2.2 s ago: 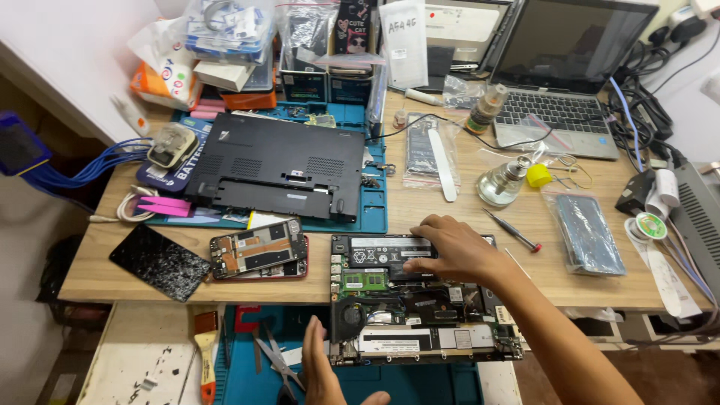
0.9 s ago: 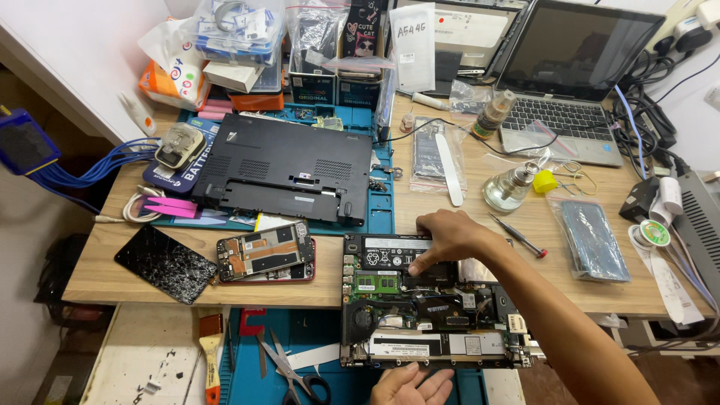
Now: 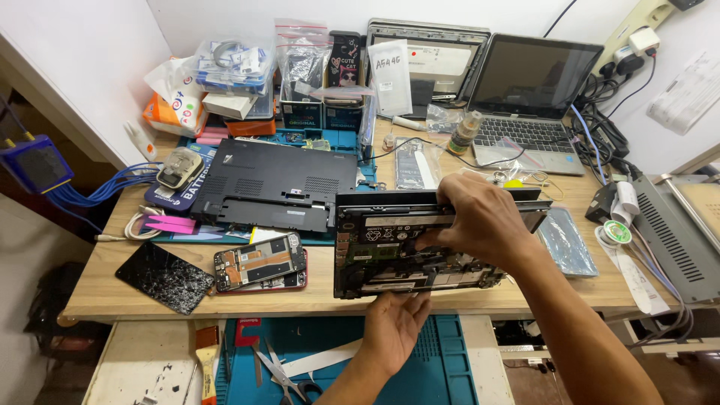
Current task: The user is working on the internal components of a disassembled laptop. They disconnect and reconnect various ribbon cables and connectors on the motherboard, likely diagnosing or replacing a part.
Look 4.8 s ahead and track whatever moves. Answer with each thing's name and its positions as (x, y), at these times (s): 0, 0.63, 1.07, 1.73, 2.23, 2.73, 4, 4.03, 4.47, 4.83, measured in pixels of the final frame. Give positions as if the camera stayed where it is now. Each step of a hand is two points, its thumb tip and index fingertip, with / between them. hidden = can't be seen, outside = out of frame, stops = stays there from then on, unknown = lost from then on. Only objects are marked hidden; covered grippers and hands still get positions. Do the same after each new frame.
black ThinkPad laptop without bottom cover: (425, 250) (422, 243) (422, 243) (421, 249) (421, 255) (418, 263) stops
left hand: (404, 302)/(406, 304) (380, 306)/(390, 292) (376, 200)/(379, 191) (371, 172)/(365, 181) (337, 210)/(342, 233) (337, 217)/(336, 247) (337, 226)/(337, 256) (337, 226)/(337, 257) (337, 227)/(339, 256) (337, 207)/(338, 237)
right hand: (422, 251)/(452, 214) (418, 250)/(449, 217) (420, 248)/(447, 218) (424, 289)/(464, 289) (451, 329)/(454, 325) (625, 283)/(635, 268) (540, 280)/(512, 273) (542, 273)/(513, 274) (505, 259)/(476, 278) (655, 341)/(570, 304)

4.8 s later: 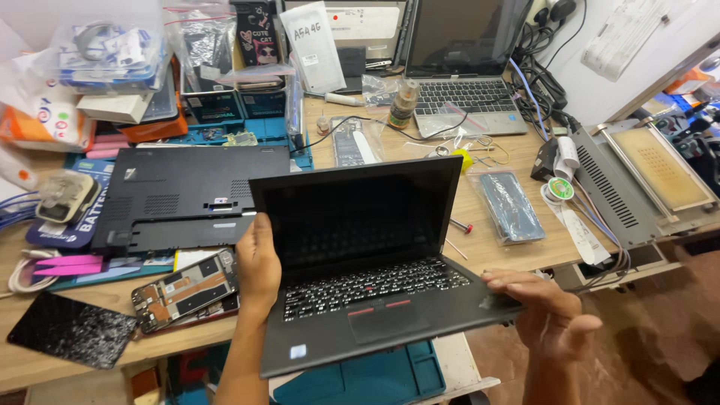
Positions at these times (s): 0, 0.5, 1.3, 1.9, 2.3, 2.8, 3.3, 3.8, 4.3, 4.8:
black ThinkPad laptop without bottom cover: (362, 268) (363, 261) (358, 291) (361, 295) (356, 294) (359, 292) (362, 290) (356, 306) stops
left hand: (259, 222)/(267, 255) (250, 258)/(258, 238) (245, 302)/(247, 273) (253, 296)/(255, 264) (260, 286)/(263, 260) (260, 288)/(263, 262) (257, 294)/(254, 260) (250, 296)/(244, 268) (253, 270)/(261, 262) (252, 275)/(267, 276)
right hand: (597, 331)/(514, 297) (529, 265)/(479, 244) (517, 270)/(474, 264) (508, 257)/(468, 255) (500, 245)/(462, 244) (501, 249)/(461, 247) (509, 254)/(471, 251) (529, 359)/(485, 318) (525, 365)/(482, 325) (522, 367)/(487, 329)

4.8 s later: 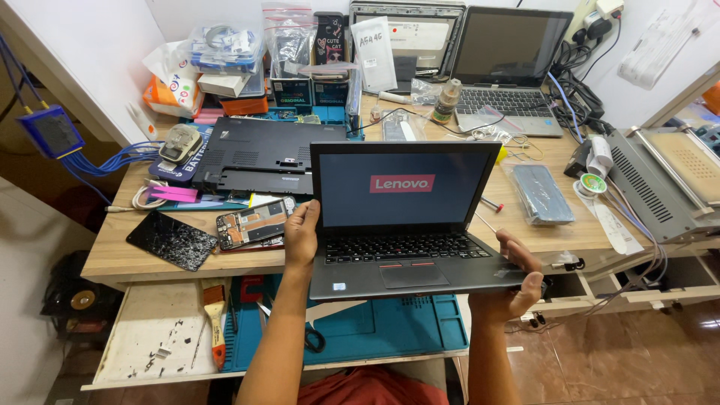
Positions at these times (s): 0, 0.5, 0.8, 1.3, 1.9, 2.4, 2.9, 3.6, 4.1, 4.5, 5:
black ThinkPad laptop without bottom cover: (398, 232) (399, 232) (398, 232) (401, 232) (397, 231) (395, 231) (397, 231) (394, 230) (394, 232) (397, 233) (401, 206)
left hand: (316, 208)/(326, 212) (316, 211)/(327, 217) (316, 208)/(326, 222) (319, 210)/(330, 213) (316, 207)/(326, 221) (314, 207)/(325, 223) (314, 207)/(324, 221) (314, 207)/(325, 221) (313, 207)/(323, 224) (315, 205)/(324, 222) (317, 198)/(318, 194)
right hand: (541, 284)/(512, 254) (541, 290)/(511, 260) (552, 297)/(520, 259) (411, 220)/(420, 246) (494, 224)/(508, 232) (515, 319)/(525, 288) (510, 302)/(521, 290) (511, 298)/(520, 286) (503, 294)/(516, 286) (505, 281)/(517, 275) (509, 211)/(517, 200)

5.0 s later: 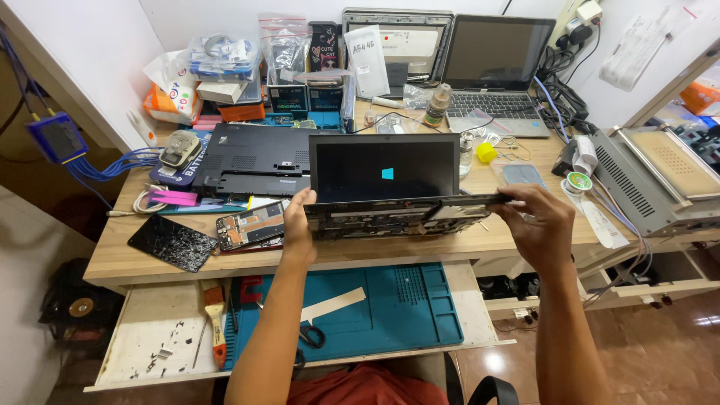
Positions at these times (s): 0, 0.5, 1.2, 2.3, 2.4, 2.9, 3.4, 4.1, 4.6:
left hand: (313, 199)/(314, 196) (317, 208)/(321, 205) (313, 212)/(321, 209) (341, 281)/(322, 248) (340, 283)/(320, 250) (339, 286)/(317, 254) (326, 264)/(296, 234) (299, 188)/(312, 177) (305, 187)/(319, 180)
right hand: (495, 207)/(502, 195) (489, 197)/(495, 182) (480, 187)/(482, 168) (479, 192)/(482, 169) (479, 192)/(482, 170) (477, 192)/(482, 169) (478, 192)/(482, 169) (478, 189)/(484, 166) (481, 189)/(492, 164)

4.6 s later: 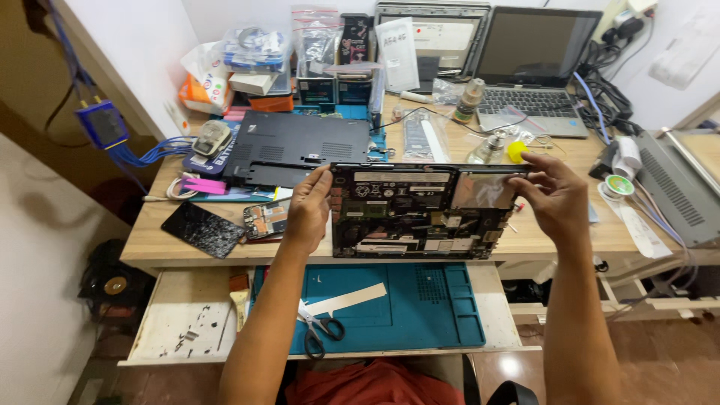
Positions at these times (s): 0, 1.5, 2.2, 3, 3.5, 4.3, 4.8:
black ThinkPad laptop without bottom cover: (421, 211) (414, 212) (414, 217) (451, 248) (443, 292) (422, 252) (415, 234)
left hand: (329, 180)/(342, 173) (315, 188)/(322, 176) (317, 244)/(325, 228) (245, 278)/(321, 233) (285, 284)/(353, 276) (281, 230)/(343, 239) (289, 220)/(333, 233)
right hand: (511, 187)/(523, 161) (496, 243)/(497, 232) (502, 247)/(491, 239) (618, 289)/(590, 264) (592, 305)/(555, 289) (546, 259)/(518, 257) (529, 230)/(502, 236)

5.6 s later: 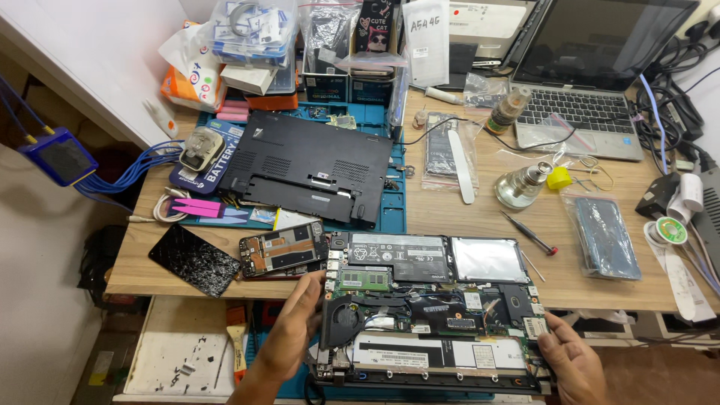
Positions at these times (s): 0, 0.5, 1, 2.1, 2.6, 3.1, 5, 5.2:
black ThinkPad laptop without bottom cover: (430, 311) (427, 324) (427, 326) (432, 332) (437, 333) (436, 331) (474, 301) (463, 290)
left hand: (311, 287)/(322, 274) (318, 302)/(325, 283) (317, 308)/(319, 288) (313, 324)/(317, 297) (314, 325)/(320, 297) (318, 326)/(325, 296) (359, 347)/(341, 287) (344, 341)/(340, 284)
right hand: (545, 342)/(537, 318) (543, 350)/(534, 323) (584, 357)/(542, 330) (591, 369)/(540, 341) (593, 368)/(547, 345) (597, 363)/(547, 343) unknown

